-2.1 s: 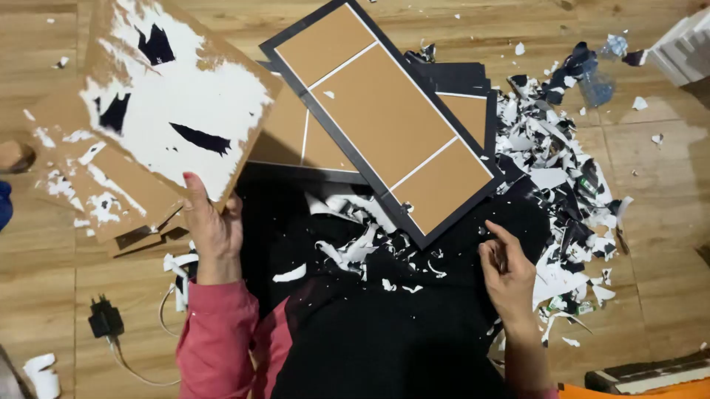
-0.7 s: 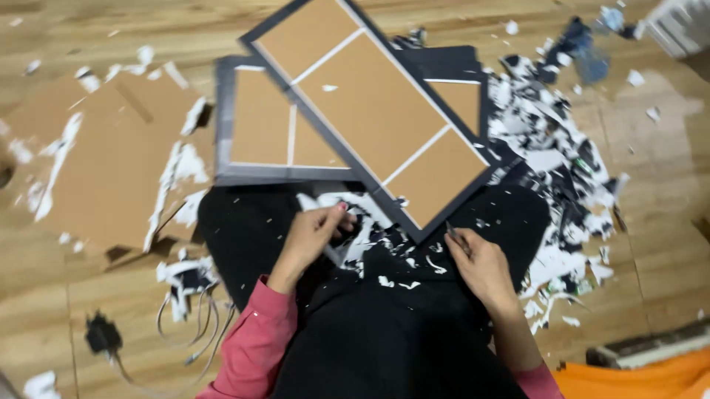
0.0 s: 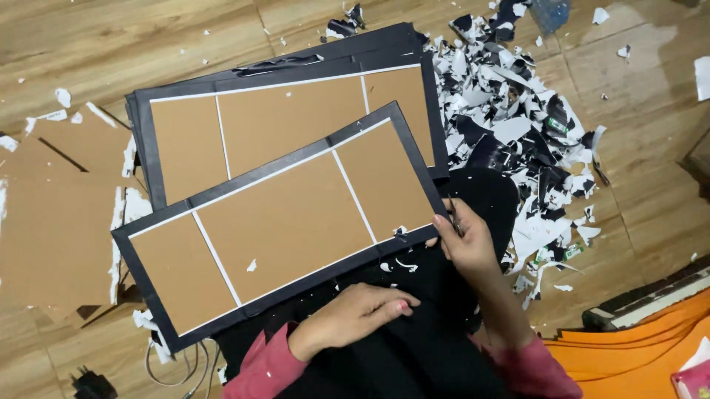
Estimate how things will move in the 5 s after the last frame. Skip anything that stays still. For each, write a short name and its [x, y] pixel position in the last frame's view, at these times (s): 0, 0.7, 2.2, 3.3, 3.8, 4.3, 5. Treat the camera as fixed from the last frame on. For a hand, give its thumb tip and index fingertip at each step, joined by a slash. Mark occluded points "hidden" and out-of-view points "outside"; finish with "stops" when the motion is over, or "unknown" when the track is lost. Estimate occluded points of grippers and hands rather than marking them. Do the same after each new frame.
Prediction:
black and brown cardboard cover: [283, 225] [265, 198] [257, 179] [259, 180] [260, 180] [262, 181] [240, 181]
red utility knife: [453, 216] [410, 258] [369, 225] [366, 218] [367, 217] [365, 215] [416, 198]
left hand: [403, 300]/[420, 305] [344, 234]/[347, 182] [332, 223]/[315, 162] [328, 212]/[315, 162] [329, 218]/[315, 163] [332, 224]/[315, 164] [312, 185]/[320, 181]
right hand: [436, 218]/[430, 207] [394, 252]/[394, 230] [370, 232]/[366, 235] [366, 228]/[367, 233] [367, 223]/[366, 232] [363, 221]/[363, 225] [381, 194]/[402, 148]

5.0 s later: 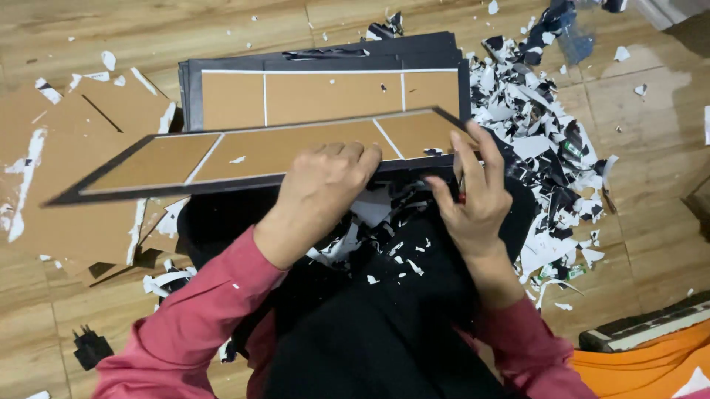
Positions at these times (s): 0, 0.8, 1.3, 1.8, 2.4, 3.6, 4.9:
black and brown cardboard cover: [291, 150] [209, 97] [252, 124] [254, 110] [350, 168] [419, 143] [389, 144]
red utility knife: [461, 183] [472, 218] [566, 239] [543, 139] [478, 170] [422, 222] hidden
small cardboard panel with torn white edge: hidden [433, 169] [513, 187] [492, 69] [415, 65] stops
left hand: [357, 163]/[365, 161] [363, 18]/[329, 18] [207, 8]/[204, 44] outside/[247, 23] [419, 158]/[407, 131] [356, 198]/[362, 182] [349, 224]/[352, 184]
right hand: [429, 176]/[454, 135] [456, 204]/[445, 202] [584, 212]/[592, 232] [525, 125]/[529, 125] [453, 140]/[461, 134] [426, 238]/[406, 228] [390, 235]/[389, 237]

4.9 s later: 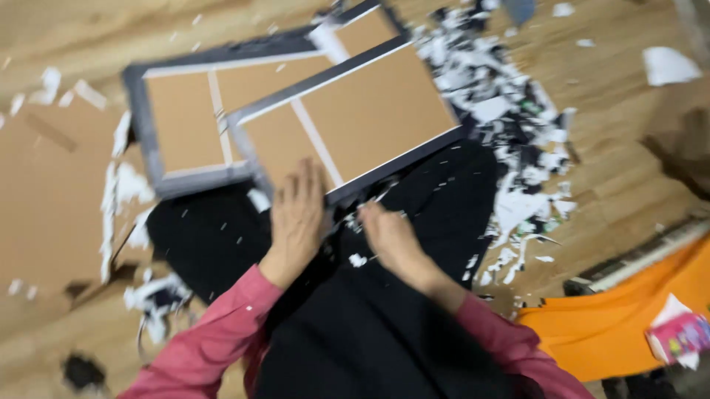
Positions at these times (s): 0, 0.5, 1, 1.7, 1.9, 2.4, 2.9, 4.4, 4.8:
black and brown cardboard cover: [349, 122] [343, 123] [340, 123] [339, 122] [338, 121] [341, 122] [342, 116] [547, 59] [434, 97]
red utility knife: hidden [352, 199] [354, 198] [351, 195] [351, 196] [348, 191] [354, 199] [599, 133] [487, 158]
small black cardboard panel: hidden hidden hidden hidden hidden hidden hidden [61, 76] [207, 113]
left hand: [323, 209]/[318, 166] [331, 217]/[306, 152] [311, 182]/[303, 146] [308, 178]/[302, 144] [308, 178]/[301, 145] [309, 179]/[304, 146] [309, 181]/[305, 146] outside [185, 81]/[135, 43]
right hand: [365, 213]/[366, 216] [357, 210]/[353, 220] [356, 208]/[353, 219] [352, 202]/[353, 215] [352, 204]/[355, 215] [350, 201]/[350, 213] [355, 211]/[356, 223] [624, 83]/[634, 95] [498, 104]/[507, 108]

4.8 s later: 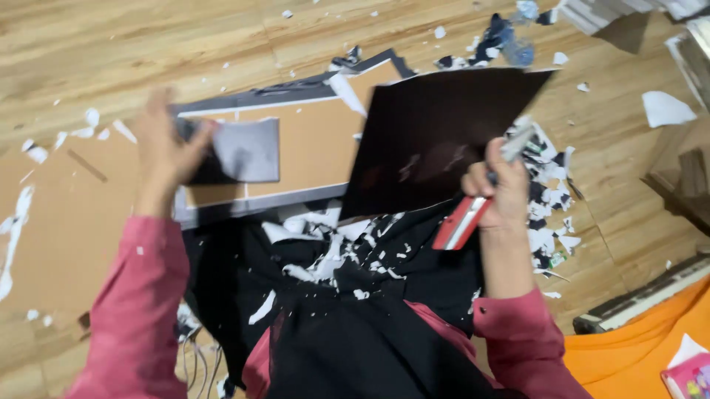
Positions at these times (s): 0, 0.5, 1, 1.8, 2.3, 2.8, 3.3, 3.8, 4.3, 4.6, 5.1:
black and brown cardboard cover: [433, 139] [407, 150] [309, 146] [302, 144] [209, 175] [300, 185] [287, 186] [279, 165] stops
red utility knife: [483, 194] [493, 198] [427, 243] [400, 266] [413, 265] [420, 264] [405, 257] [393, 255] [387, 249] [366, 223] [393, 225]
small black cardboard panel: [227, 150] [185, 153] stops
left hand: [211, 122]/[171, 91] [377, 175]/[401, 153] [267, 206]/[295, 172] [335, 206]/[338, 195] [210, 72]/[195, 63] [366, 183]/[372, 165] [351, 206]/[348, 192] [329, 223]/[323, 217] [333, 205]/[330, 209] [327, 205]/[325, 210] [343, 204]/[340, 184]
right hand: [491, 146]/[499, 149] [504, 146]/[500, 145] [426, 203]/[408, 198] [386, 235]/[374, 230] [398, 231]/[384, 229] [410, 230]/[397, 227] [395, 233]/[383, 230] [383, 240]/[371, 234] [385, 236]/[369, 229] [375, 230]/[370, 203] [375, 220]/[374, 185]

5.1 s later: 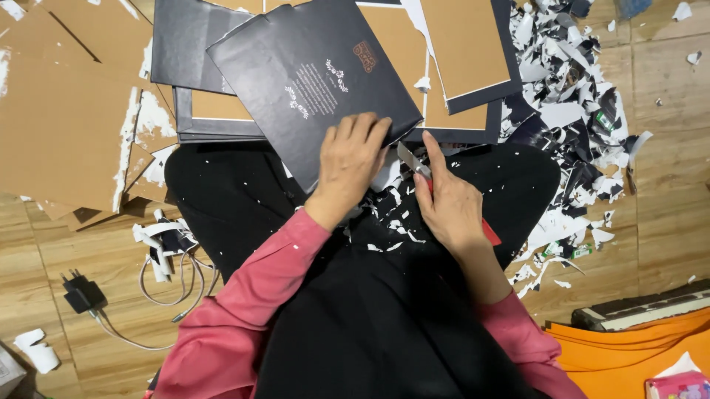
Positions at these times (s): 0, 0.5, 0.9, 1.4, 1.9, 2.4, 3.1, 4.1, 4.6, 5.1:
black and brown cardboard cover: [314, 89] [314, 88] [311, 85] [311, 83] [319, 81] [319, 77] [326, 58] [330, 57] [328, 57] [337, 77]
red utility knife: [438, 188] [437, 192] [422, 196] [415, 193] [410, 194] [411, 109] [403, 106] [415, 151] [426, 154] [423, 191]
torn strip of black paper: hidden hidden hidden hidden hidden [370, 117] [72, 227] [359, 225] stops
left hand: [381, 149]/[385, 124] [399, 129]/[394, 134] [399, 137]/[391, 141] [399, 135]/[390, 140] [398, 134]/[391, 138] [364, 110]/[366, 109] [17, 207]/[24, 201] [362, 147]/[362, 70] [373, 148]/[363, 74] [358, 152]/[372, 100]
right hand: [418, 177]/[427, 135] [432, 166]/[428, 155] [421, 163]/[403, 168] [414, 154]/[396, 167] [408, 155]/[390, 170] [396, 121]/[406, 89] [386, 118]/[396, 83] [399, 142]/[410, 144] [406, 128]/[410, 140] [408, 159]/[408, 164]

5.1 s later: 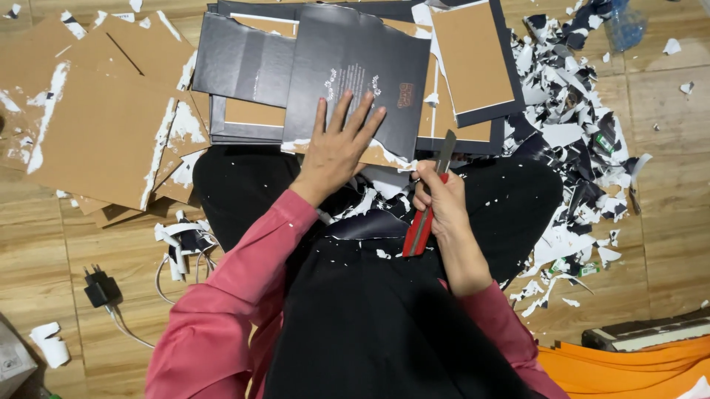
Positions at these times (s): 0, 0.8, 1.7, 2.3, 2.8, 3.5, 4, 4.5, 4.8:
black and brown cardboard cover: [355, 89] [389, 118] [350, 120] stops
red utility knife: [430, 194] [508, 192] [429, 203] [446, 200] [446, 195] [458, 193] [421, 206] [426, 205] [428, 203]
left hand: [371, 158]/[386, 109] [334, 76]/[335, 56] [398, 108]/[384, 61] [396, 107]/[388, 59] [396, 108]/[389, 59] [396, 115]/[393, 66] [394, 111]/[388, 63] [392, 62]/[379, 46] [389, 53]/[384, 45]
right hand: [417, 164]/[417, 169] [497, 163]/[498, 145] [439, 207]/[442, 173] [431, 192]/[424, 172] [421, 194]/[423, 179] [446, 186]/[447, 169] [426, 215]/[422, 185] [425, 209]/[423, 189] [411, 186]/[410, 197]

